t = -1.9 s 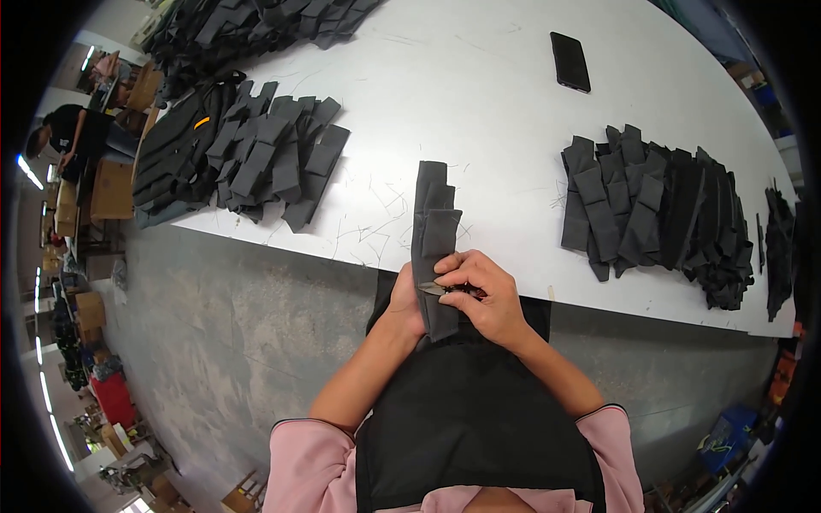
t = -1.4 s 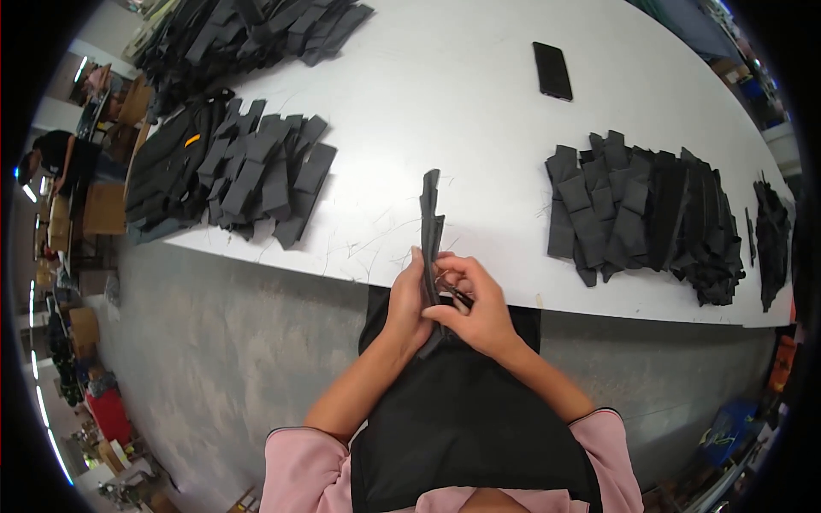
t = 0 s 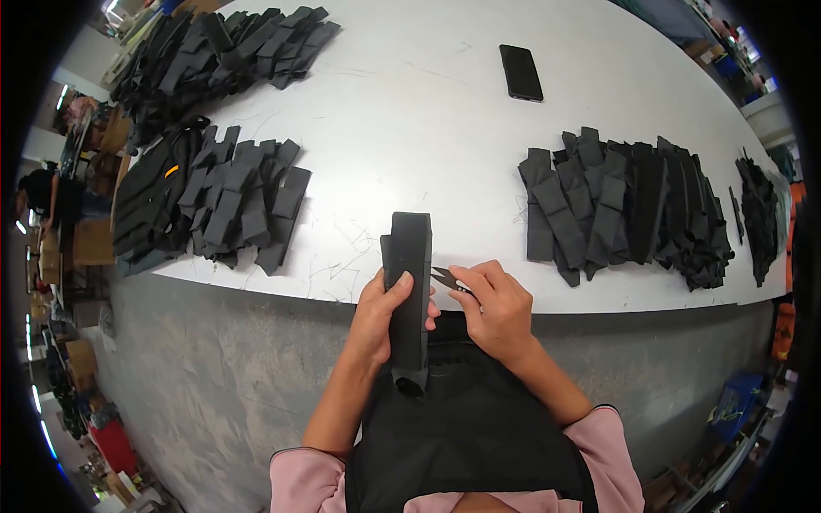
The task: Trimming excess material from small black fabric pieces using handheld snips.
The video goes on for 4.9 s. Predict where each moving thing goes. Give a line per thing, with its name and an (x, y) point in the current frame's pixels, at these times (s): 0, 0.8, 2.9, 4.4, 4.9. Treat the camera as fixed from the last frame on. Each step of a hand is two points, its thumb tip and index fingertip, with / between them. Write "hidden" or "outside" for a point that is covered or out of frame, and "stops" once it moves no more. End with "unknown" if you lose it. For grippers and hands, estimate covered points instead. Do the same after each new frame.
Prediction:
dark gray fabric strap: (409, 300) (413, 306) (427, 318) (412, 269) (435, 296)
handheld thread snips: (457, 283) (453, 280) (490, 268) (473, 258) (468, 241)
left hand: (408, 270)/(418, 275) (427, 287)/(428, 278) (429, 275)/(446, 253) (436, 278)/(419, 263) (397, 299)/(411, 258)
right hand: (462, 290)/(459, 272) (454, 287)/(452, 269) (472, 265)/(472, 256) (469, 261)/(478, 247) (447, 249)/(451, 254)

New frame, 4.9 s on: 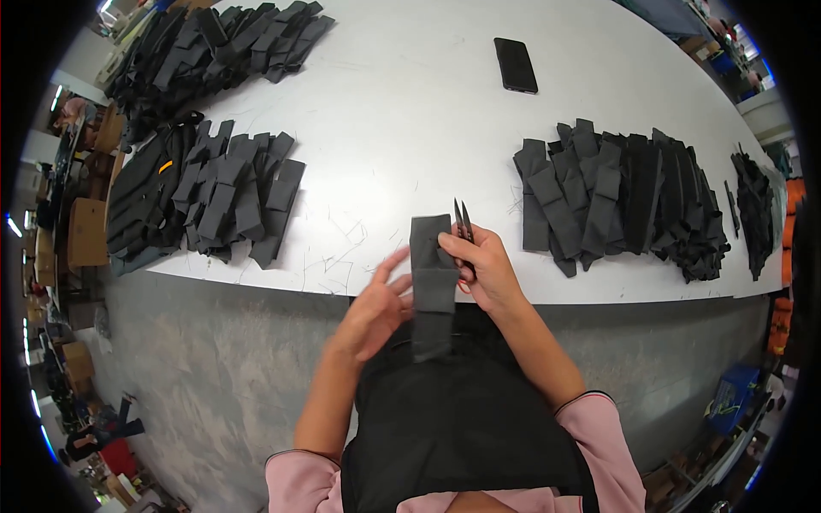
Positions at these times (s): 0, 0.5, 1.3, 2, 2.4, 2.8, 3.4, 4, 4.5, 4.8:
dark gray fabric strap: (432, 285) (421, 273) (422, 284) (425, 287) (427, 289) (425, 288) (421, 275) (416, 274) stops
handheld thread snips: (464, 230) (460, 276) (451, 272) (450, 271) (451, 273) (474, 273) (451, 298) (470, 266) (461, 260) (457, 260)
left hand: (394, 287)/(407, 248) (425, 272)/(426, 266) (408, 265)/(434, 266) unknown
right hand: (443, 238)/(448, 242) (457, 279)/(459, 259) (453, 272)/(452, 254) (448, 278)/(449, 257) (448, 280)/(447, 260) (463, 279)/(466, 260) (440, 294)/(440, 281) (445, 268)/(444, 245) (455, 266)/(459, 248) (458, 264)/(458, 248)

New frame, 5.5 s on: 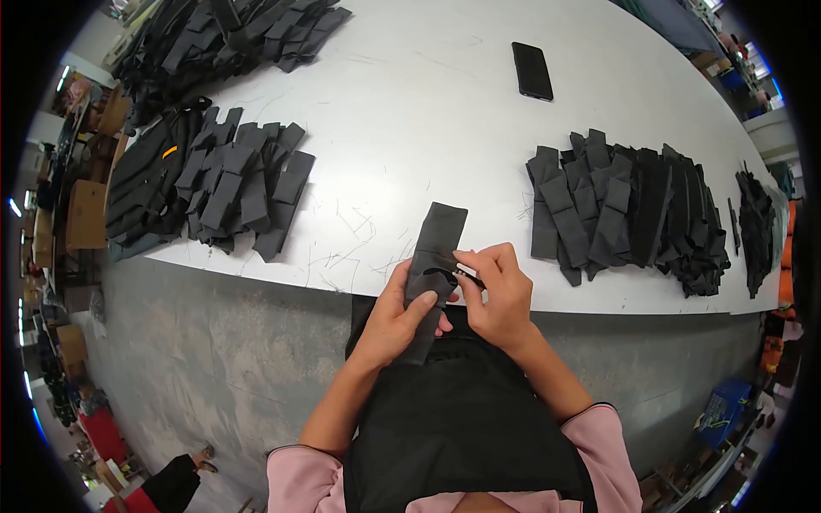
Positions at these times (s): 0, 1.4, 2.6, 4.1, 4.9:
dark gray fabric strap: (430, 280) (414, 263) (418, 273) (427, 292) (420, 277)
handheld thread snips: (467, 276) (447, 297) (455, 297) (451, 305) (444, 298)
left hand: (435, 292)/(430, 263) (409, 268)/(421, 254) (415, 282)/(422, 275) (432, 309)/(429, 309) (423, 302)/(410, 293)
right hand: (464, 275)/(462, 255) (451, 308)/(453, 286) (461, 305)/(459, 287) (459, 312)/(452, 294) (426, 311)/(429, 304)

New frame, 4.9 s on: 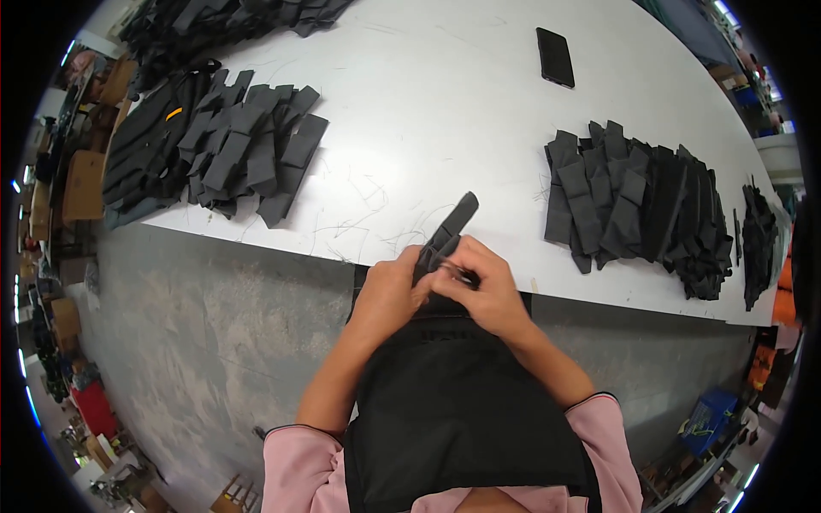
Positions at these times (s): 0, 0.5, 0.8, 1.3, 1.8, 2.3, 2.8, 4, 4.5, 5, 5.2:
dark gray fabric strap: (435, 250) (403, 227) (388, 215) (384, 211) (383, 210) (372, 216) (382, 222) (380, 203) (387, 202) (397, 219) (397, 222)
handheld thread snips: (460, 273) (468, 279) (460, 296) (443, 292) (445, 292) (460, 284) (458, 284) (432, 295) (468, 285) (428, 336) (436, 326)
left hand: (436, 276)/(421, 266) (395, 219)/(410, 215) (374, 197)/(391, 199) (368, 193)/(388, 194) (362, 193)/(386, 192) (347, 197)/(383, 192) (352, 201)/(388, 196) (358, 194)/(383, 190) (367, 199)/(394, 194) (384, 195)/(404, 196) (382, 196)/(403, 198)
right hand: (441, 285)/(444, 278) (456, 287)/(462, 261) (458, 304)/(463, 285) (446, 297)/(444, 281) (449, 297)/(448, 283) (450, 295)/(455, 275) (446, 292)/(448, 277) (432, 299)/(432, 284) (445, 294)/(452, 261) (437, 315)/(424, 310) (437, 321)/(432, 302)

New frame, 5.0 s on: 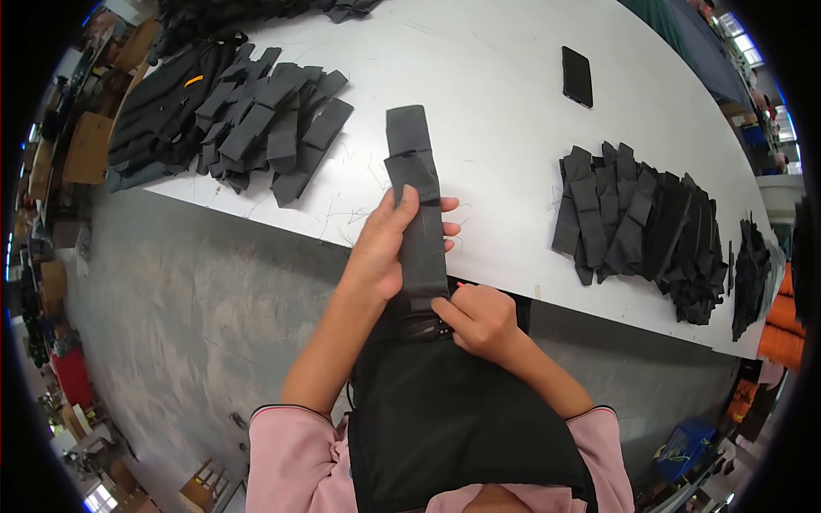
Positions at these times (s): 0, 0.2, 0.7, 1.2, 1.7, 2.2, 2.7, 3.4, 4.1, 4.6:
dark gray fabric strap: (421, 209) (421, 211) (423, 210) (427, 210) (429, 212) (431, 211) (431, 210) (444, 227) (466, 281) (442, 276)
handheld thread snips: (437, 328) (447, 319) (467, 275) (468, 276) (464, 275) (457, 276) (449, 275) (476, 277) (483, 210) (503, 268)
left hand: (412, 183)/(429, 188) (412, 183)/(429, 189) (414, 186)/(427, 193) (420, 189)/(432, 195) (423, 191)/(435, 197) (422, 193)/(439, 197) (419, 193)/(438, 197) (438, 234)/(432, 198) (480, 292)/(453, 276) (454, 261)/(453, 247)
right hand: (448, 309)/(436, 302) (448, 314)/(446, 295) (468, 284)/(471, 263) (475, 286)/(477, 267) (469, 284)/(471, 267) (457, 286)/(463, 268) (450, 285)/(456, 267) (469, 274)/(472, 234) (471, 212)/(468, 222) (497, 276)/(505, 255)

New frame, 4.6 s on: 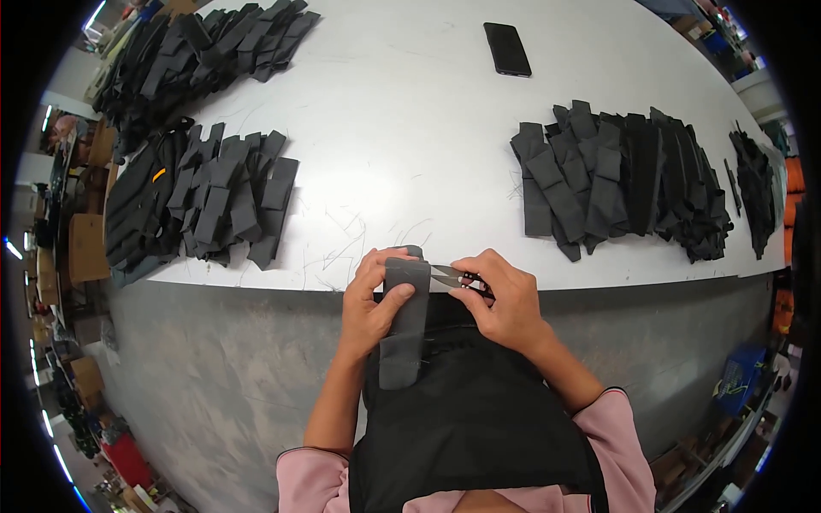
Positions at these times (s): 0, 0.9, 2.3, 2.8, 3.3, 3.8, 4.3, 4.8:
dark gray fabric strap: (407, 303) (410, 296) (424, 240) (427, 246) (418, 236) (423, 246) stops
handheld thread snips: (462, 280) (451, 281) (449, 268) (458, 246) (492, 250) (466, 249) (473, 258) (455, 255)
left hand: (413, 286)/(412, 272) (424, 298)/(422, 282) (394, 217)/(408, 215) (433, 259)/(432, 254) (418, 240)/(422, 233) (429, 252)/(429, 249) (431, 256)/(431, 252) (435, 264)/(429, 257)
right hand: (459, 288)/(460, 267) (447, 287)/(451, 269) (441, 264)/(445, 259) (439, 247)/(444, 238) (476, 257)/(490, 232) (461, 255)/(468, 239) (468, 261)/(471, 245) (454, 262)/(459, 245)

